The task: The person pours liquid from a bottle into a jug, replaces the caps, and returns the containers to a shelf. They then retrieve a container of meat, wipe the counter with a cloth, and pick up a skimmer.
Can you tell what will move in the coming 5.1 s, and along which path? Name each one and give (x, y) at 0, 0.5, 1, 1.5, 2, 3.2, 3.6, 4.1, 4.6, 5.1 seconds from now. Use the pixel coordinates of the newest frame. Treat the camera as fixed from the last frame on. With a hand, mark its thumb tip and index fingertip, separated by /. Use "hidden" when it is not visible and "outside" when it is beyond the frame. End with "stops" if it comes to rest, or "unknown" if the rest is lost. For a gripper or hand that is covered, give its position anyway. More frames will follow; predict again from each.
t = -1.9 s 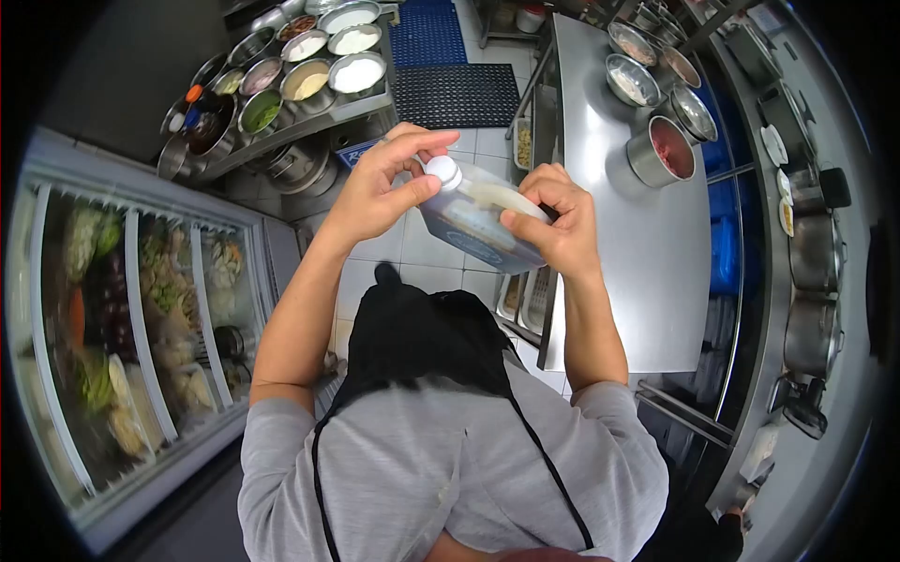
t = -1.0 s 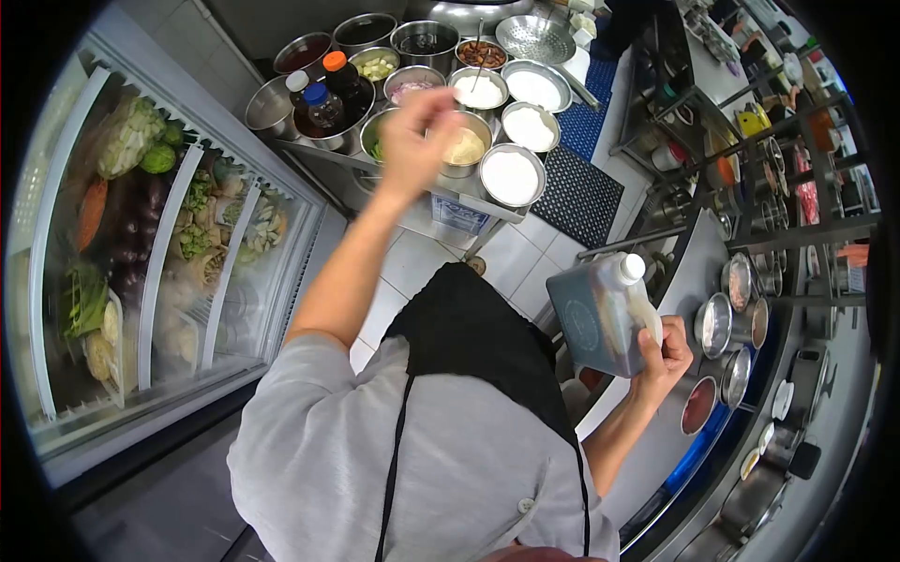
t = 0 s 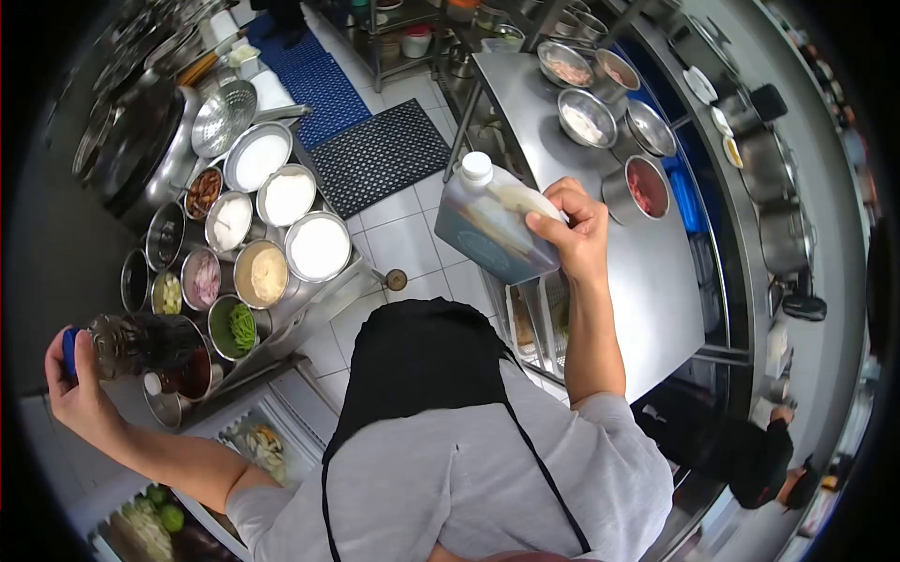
large translucent plastic sauce jug: (499, 225) (526, 180) (503, 72) (396, 10) outside outside outside stops
small dark sauce bottle: (135, 346) (307, 119) (348, 12) outside outside outside outside outside outside outside
blue bottle cap: (70, 354) (251, 86) outside outside outside outside stops
white jug cap: (477, 166) (510, 129) (472, 42) (380, 2) outside outside stops
left hand: (78, 329)/(70, 327) (278, 83)/(256, 75) outside outside outside outside outside outside outside outside
right hand: (532, 223)/(543, 221) (562, 170)/(570, 172) (526, 58)/(532, 59) outside outside outside outside outside stops

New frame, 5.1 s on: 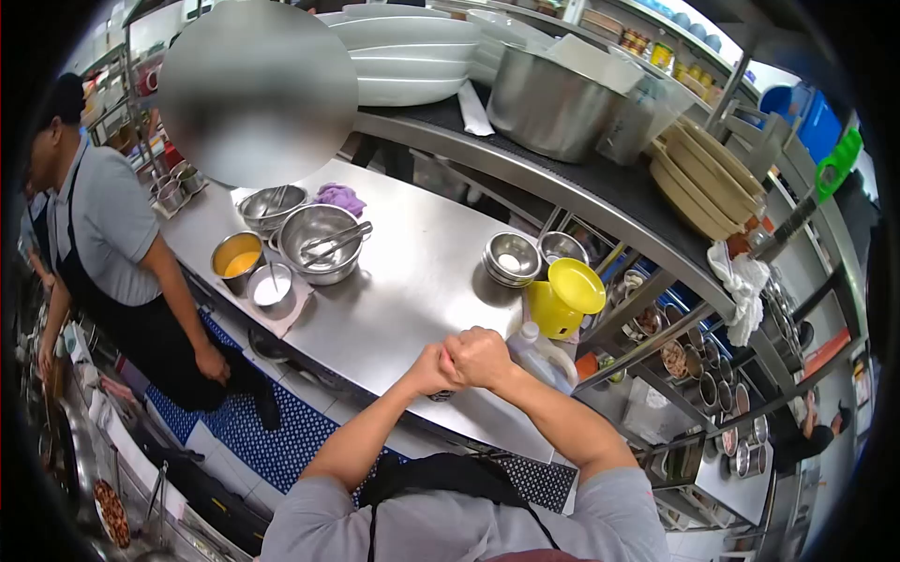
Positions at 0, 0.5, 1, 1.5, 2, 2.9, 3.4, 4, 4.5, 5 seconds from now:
large translucent plastic sauce jug: (543, 362) (543, 362) (543, 362) (543, 362) (543, 362) (537, 373) (534, 369) (539, 395) (531, 391) (521, 383)
small dark sauce bottle: (440, 391) (440, 384) (439, 375) (438, 372) stops
white jug cap: (530, 330) (530, 330) (530, 330) (530, 330) hidden hidden hidden (473, 404) hidden hidden
left hand: (467, 382)/(464, 361) (459, 382)/(466, 361) (457, 383)/(467, 352) (454, 385)/(447, 342) (463, 380)/(456, 339) (544, 332)/(524, 321) (550, 315)/(547, 314) (492, 401)/(484, 386) (510, 418)/(490, 384) (503, 408)/(494, 387)
right hand: (445, 353)/(460, 352) (446, 359)/(465, 342) (461, 368)/(447, 352) (431, 324)/(442, 317) (514, 327)/(513, 320) (558, 367)/(565, 364) (535, 387)/(566, 369) (546, 410)/(576, 390) (545, 409)/(572, 373) (533, 390)/(553, 352)

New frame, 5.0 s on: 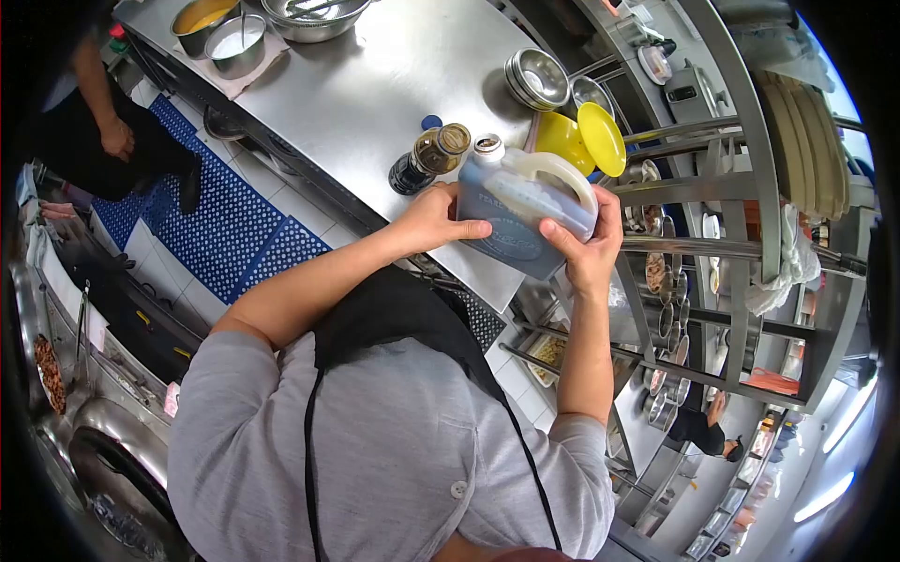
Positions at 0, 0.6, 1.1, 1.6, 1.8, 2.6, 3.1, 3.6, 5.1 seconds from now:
large translucent plastic sauce jug: (525, 209) (519, 205) (528, 205) (546, 233) (550, 243) (533, 243) (538, 243) (542, 233) (551, 250)
left hand: (488, 232)/(481, 203) (499, 228)/(492, 207) (504, 228)/(495, 195) (505, 228)/(493, 192) (502, 226)/(487, 190) (507, 225)/(493, 195) (513, 225)/(499, 198) (516, 225)/(503, 197) (519, 223)/(505, 191)
right hand: (542, 223)/(579, 189) (543, 211)/(575, 173) (545, 214)/(577, 173) (548, 216)/(576, 177) (548, 217)/(576, 176) (552, 209)/(575, 164) (555, 206)/(576, 158) unknown

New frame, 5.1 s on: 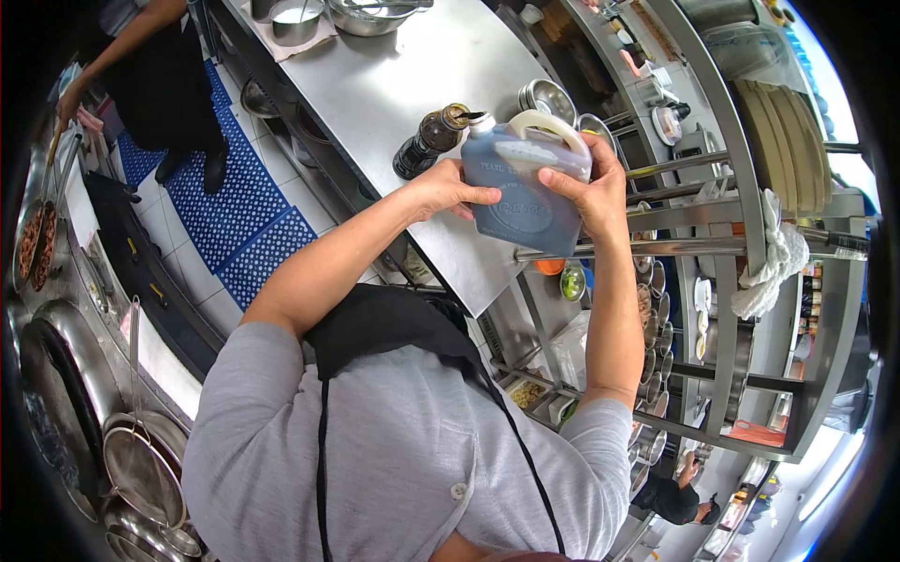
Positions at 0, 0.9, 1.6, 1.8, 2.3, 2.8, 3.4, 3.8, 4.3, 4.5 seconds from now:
large translucent plastic sauce jug: (525, 183) (526, 180) (527, 179) (526, 179) (527, 178) (526, 178) (527, 179) (524, 182) (521, 219) (521, 222)
left hand: (504, 196)/(496, 177) (506, 195)/(498, 174) (507, 194)/(500, 176) (506, 194)/(499, 175) (505, 197)/(496, 166) (507, 195)/(499, 175) (506, 194)/(496, 171) (499, 197)/(481, 175) (484, 226)/(476, 191) (483, 223)/(481, 188)
right hand: (540, 175)/(565, 140) (542, 174)/(566, 134) (542, 174)/(564, 134) (544, 173)/(563, 136) (543, 173)/(564, 135) (543, 174)/(563, 136) (545, 174)/(565, 136) (549, 184)/(570, 149) (535, 237)/(566, 219) (529, 241)/(560, 229)

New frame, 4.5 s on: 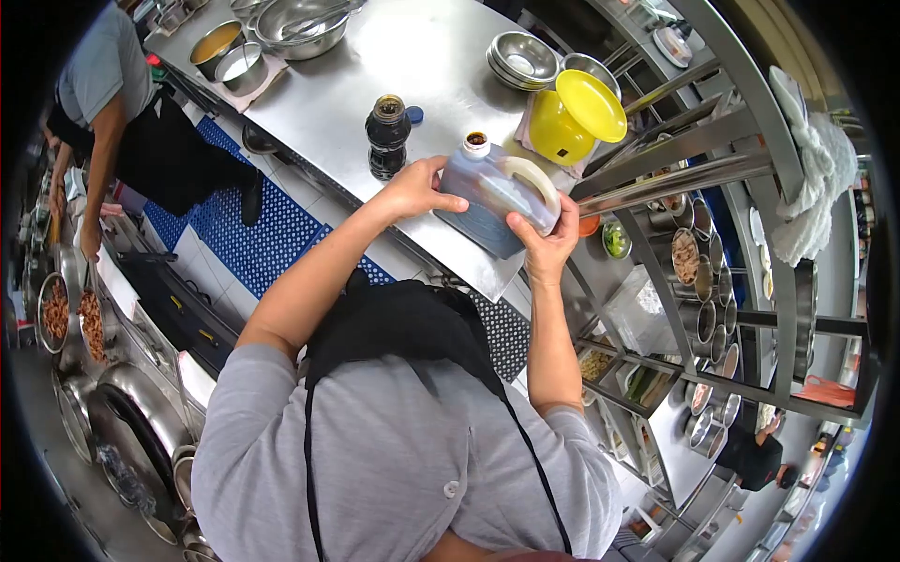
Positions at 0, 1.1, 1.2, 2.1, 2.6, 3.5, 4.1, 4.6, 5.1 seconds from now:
large translucent plastic sauce jug: (496, 195) (492, 188) (498, 187) (498, 181) (511, 179) (503, 169) stops
small dark sauce bottle: (388, 136) (388, 136) (388, 136) (388, 136) (388, 136) (393, 121) (398, 117) (401, 123) (399, 157)
blue bottle cap: (415, 114) (415, 114) (415, 114) hidden hidden hidden (360, 49) (383, 114) hidden
left hand: (462, 206)/(457, 168) (498, 147)/(487, 70) (494, 148)/(466, 68) (479, 186)/(476, 116) (503, 177)/(480, 109) (384, 126)/(364, 86) (391, 131)/(376, 102) (418, 129)/(392, 109) (422, 130)/(403, 115)
right hand: (510, 215)/(547, 190) (497, 131)/(508, 118) (475, 119)/(491, 111) (470, 136)/(483, 122) (474, 124)/(501, 121) (418, 115)/(422, 109) (385, 61)/(377, 52) (403, 120)/(383, 106) (385, 122)/(399, 109)

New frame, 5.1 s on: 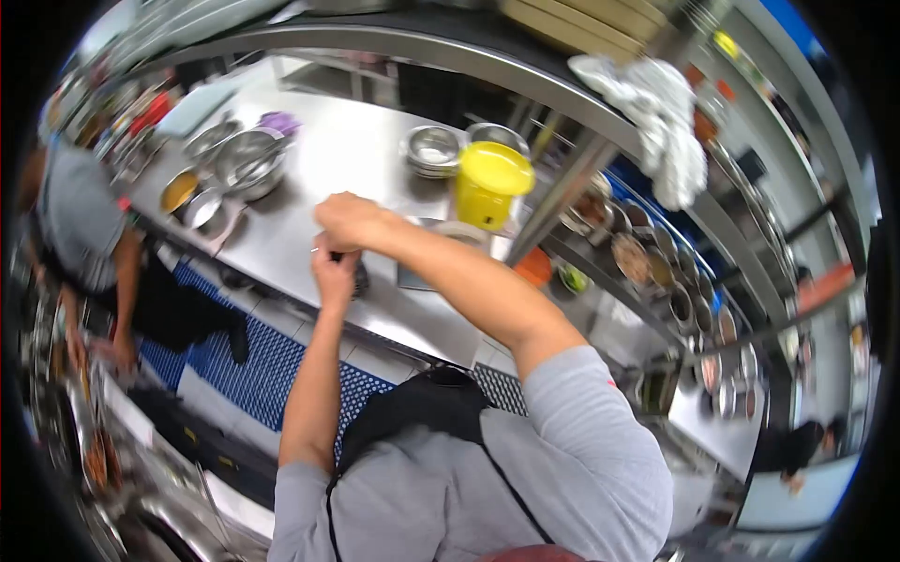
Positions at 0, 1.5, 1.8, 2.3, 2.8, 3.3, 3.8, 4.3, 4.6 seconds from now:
small dark sauce bottle: (352, 270) (356, 317) (389, 342) (418, 429) (388, 440) (421, 441) (441, 441) (459, 447) (451, 445)
blue bottle cap: hidden (338, 298) (377, 323) (425, 435) (391, 453) (419, 443) (445, 439) (474, 450) (467, 455)
left hand: (359, 242)/(343, 235) (381, 316)/(345, 270) (418, 315)/(362, 292) (444, 442)/(398, 366) (425, 439)/(329, 399) (450, 425)/(356, 431) (478, 427)/(389, 430) (498, 435)/(417, 435) (482, 426)/(396, 455)
right hand: (329, 244)/(337, 230) (343, 316)/(356, 286) (382, 343)/(386, 305) (443, 425)/(417, 456) (410, 471)/(368, 459) (443, 452)/(413, 459) (471, 446)/(445, 451) (498, 450)/(475, 474) (496, 450)/(468, 483)

